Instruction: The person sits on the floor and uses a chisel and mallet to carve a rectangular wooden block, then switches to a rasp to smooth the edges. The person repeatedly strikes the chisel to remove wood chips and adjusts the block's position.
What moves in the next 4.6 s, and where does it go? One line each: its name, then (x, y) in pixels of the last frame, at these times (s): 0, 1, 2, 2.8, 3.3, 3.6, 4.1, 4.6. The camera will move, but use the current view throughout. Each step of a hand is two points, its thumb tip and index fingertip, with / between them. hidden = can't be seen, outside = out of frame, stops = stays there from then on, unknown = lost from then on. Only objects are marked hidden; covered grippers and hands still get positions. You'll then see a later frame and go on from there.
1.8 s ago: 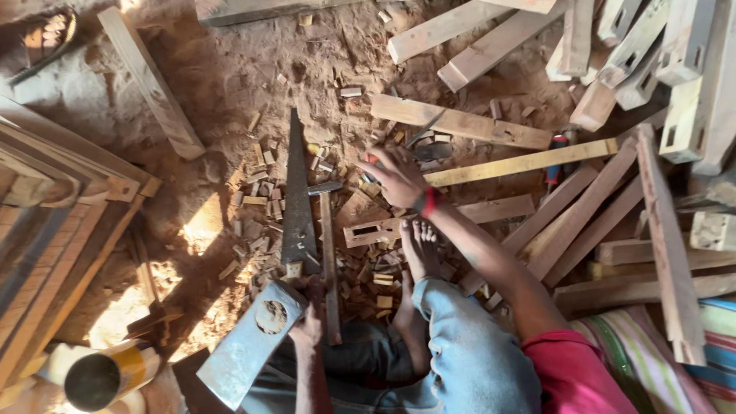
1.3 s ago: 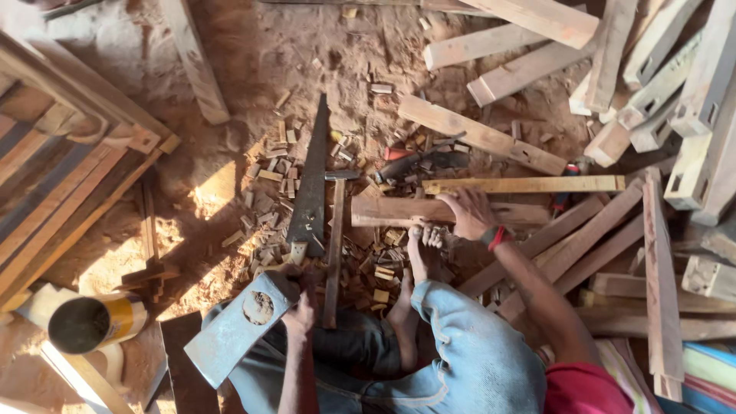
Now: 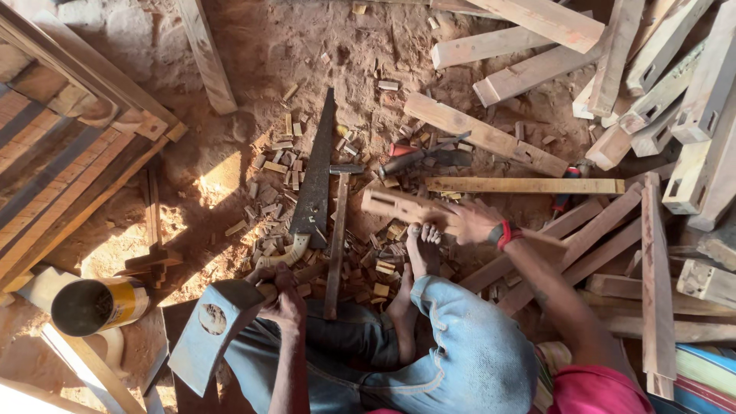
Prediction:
heavy steel-headed mallet with wooden handle: (228, 325) (224, 299) (264, 233) (326, 287) stops
mortised wooden rail: (458, 223) (467, 222) (477, 223) stops
long yellow wooden slat: (524, 185) (524, 185) (524, 185) (528, 183) (553, 195) (521, 200) (479, 176) (494, 200)
wide mortised wooden plank: (485, 136) (485, 136) (485, 136) (485, 136) (500, 140) (488, 131) (420, 176) (416, 184)
left hand: (280, 267)/(279, 272) (285, 264)/(274, 265) (262, 288)/(253, 285) (317, 269)/(306, 263) (448, 121)/(455, 93) (435, 127)/(435, 99) (382, 231)/(359, 205) (331, 223)/(310, 202)
right hand: (460, 243)/(437, 203) (440, 216)/(437, 207) (488, 167)/(501, 141) (473, 189)/(480, 168) (502, 202)/(499, 184) (470, 219)/(471, 192) (422, 172)/(432, 139) (423, 175)/(426, 146)

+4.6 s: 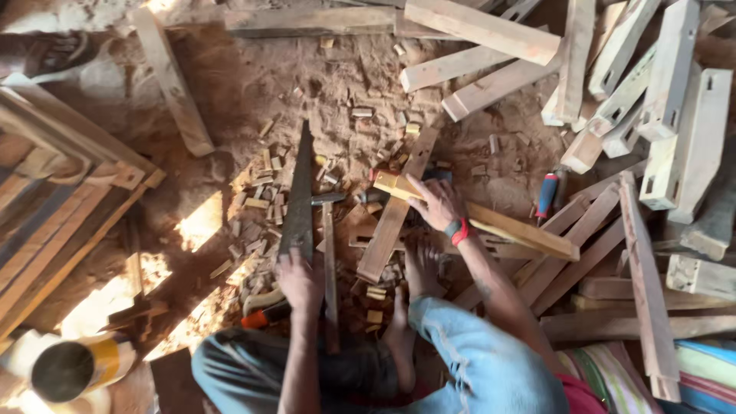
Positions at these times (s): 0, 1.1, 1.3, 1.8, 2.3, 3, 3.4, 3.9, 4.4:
hand saw: (298, 219) (355, 261) (366, 250) (371, 236) (366, 257) (371, 246) (374, 226) (365, 266) (352, 305)
left hand: (318, 253)/(296, 234) (360, 290)/(346, 259) (368, 289)/(353, 256) (376, 260)/(364, 230) (363, 305)/(353, 267) (370, 289)/(360, 253) (375, 259)/(364, 232) (360, 325)/(348, 289) (347, 375)/(333, 336)
right hand: (404, 197)/(404, 168) (388, 198)/(392, 170) (388, 200)/(388, 175) (389, 202)/(387, 179) (384, 202)/(392, 179) (392, 202)/(385, 179) (386, 202)/(385, 180) (382, 203)/(393, 178) (385, 204)/(396, 184)

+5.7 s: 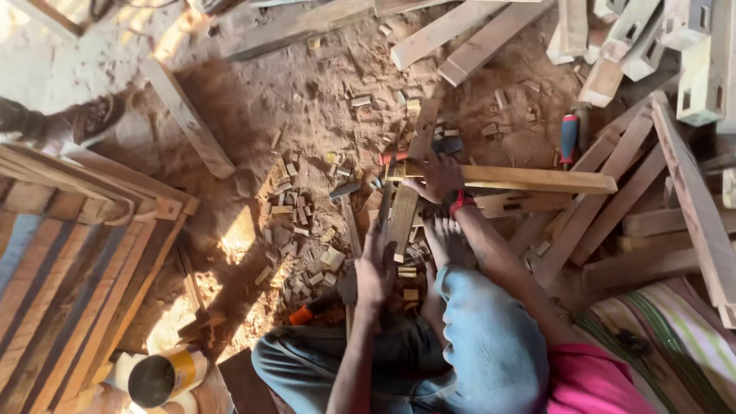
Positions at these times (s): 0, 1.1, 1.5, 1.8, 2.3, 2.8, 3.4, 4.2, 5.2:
hand saw: (384, 207) (380, 290) (387, 184) (372, 294) (387, 222) (392, 182) (392, 186) (389, 246) (393, 192)
left hand: (390, 240)/(374, 216) (384, 363)/(367, 329) (398, 214)/(381, 189) (377, 355)/(360, 324) (394, 270)/(380, 242) (400, 213)/(384, 186) (401, 216)/(386, 188) (394, 286)/(382, 253) (398, 239)/(383, 209)

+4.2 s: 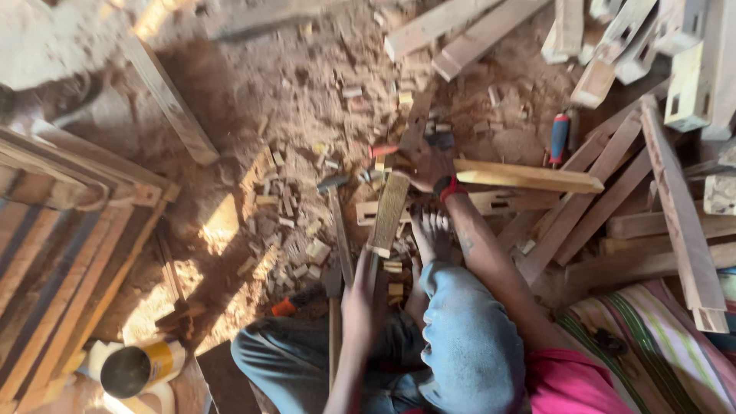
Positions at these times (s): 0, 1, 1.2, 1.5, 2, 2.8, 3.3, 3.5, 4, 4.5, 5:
long yellow wooden slat: (490, 174) (492, 173) (491, 172) (490, 174) (494, 172) (491, 172) (494, 176) (494, 166) (495, 148) (496, 162) (499, 179)
hand saw: (375, 241) (382, 187) (372, 237) (367, 258) (363, 278) (378, 188) (288, 215) (302, 221) (327, 240) (331, 253) (338, 250)
left hand: (379, 282)/(368, 248) (385, 234)/(370, 203) (377, 273)/(366, 238) (369, 306)/(359, 271) (365, 337)/(352, 304) (383, 231)/(368, 202) (320, 311)/(290, 287) (326, 308)/(299, 286) (352, 297)/(329, 271) (348, 297)/(323, 274) (350, 307)/(330, 281)
right hand: (388, 171)/(393, 148) (384, 171)/(388, 149) (388, 167)/(391, 147) (387, 169)/(391, 147) (387, 168)/(394, 149) (385, 169)/(390, 147) (419, 163)/(425, 142) (506, 167)/(536, 159) (520, 157)/(542, 138) unknown

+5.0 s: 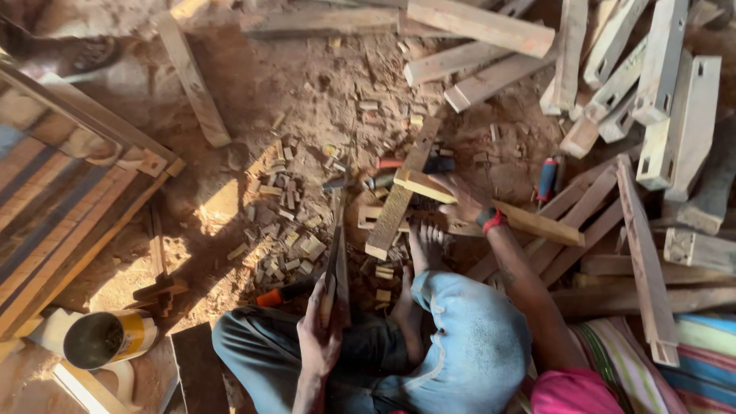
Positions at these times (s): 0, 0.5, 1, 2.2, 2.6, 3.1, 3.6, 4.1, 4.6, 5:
hand saw: (337, 247) (373, 249) (384, 221) (382, 214) (384, 212) (379, 216) (371, 224) (374, 233) (371, 248) (391, 192)
left hand: (340, 304)/(324, 276) (371, 291)/(361, 259) (384, 258)/(374, 229) (375, 263)/(364, 239) (374, 269)/(364, 241) (375, 264)/(360, 237) (362, 287)/(348, 261) (361, 302)/(357, 266) (364, 306)/(357, 269) (384, 239)/(376, 211)
right hand: (438, 205)/(426, 171) (402, 188)/(400, 164) (400, 188)/(400, 172) (402, 189)/(400, 174) (402, 190)/(400, 175) (402, 191)/(400, 174) (402, 191)/(401, 178) (401, 189)/(403, 172) (400, 188)/(403, 173) (400, 186)/(397, 169)

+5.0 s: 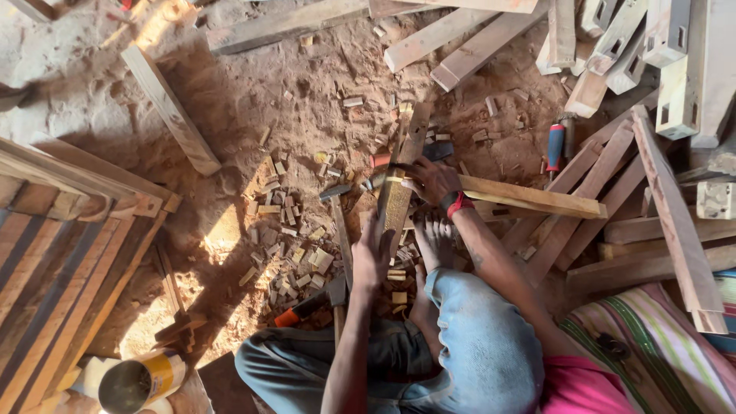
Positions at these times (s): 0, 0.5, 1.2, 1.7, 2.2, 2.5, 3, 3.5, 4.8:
hand saw: (388, 190) (383, 217) (390, 190) (390, 170) (374, 264) (386, 196) (381, 222) (368, 275) (378, 237)
left hand: (388, 240)/(375, 212) (387, 262)/(373, 234) (394, 225)/(378, 197) (394, 209)/(378, 185) (373, 333)/(358, 299) (386, 238)/(373, 212) (385, 262)/(369, 235) (368, 335)/(359, 299) (380, 283)/(369, 249)
right hand: (397, 179)/(392, 162) (397, 182)/(395, 165) (398, 181)/(408, 162) (393, 182)/(407, 166) (395, 181)/(413, 164) stops

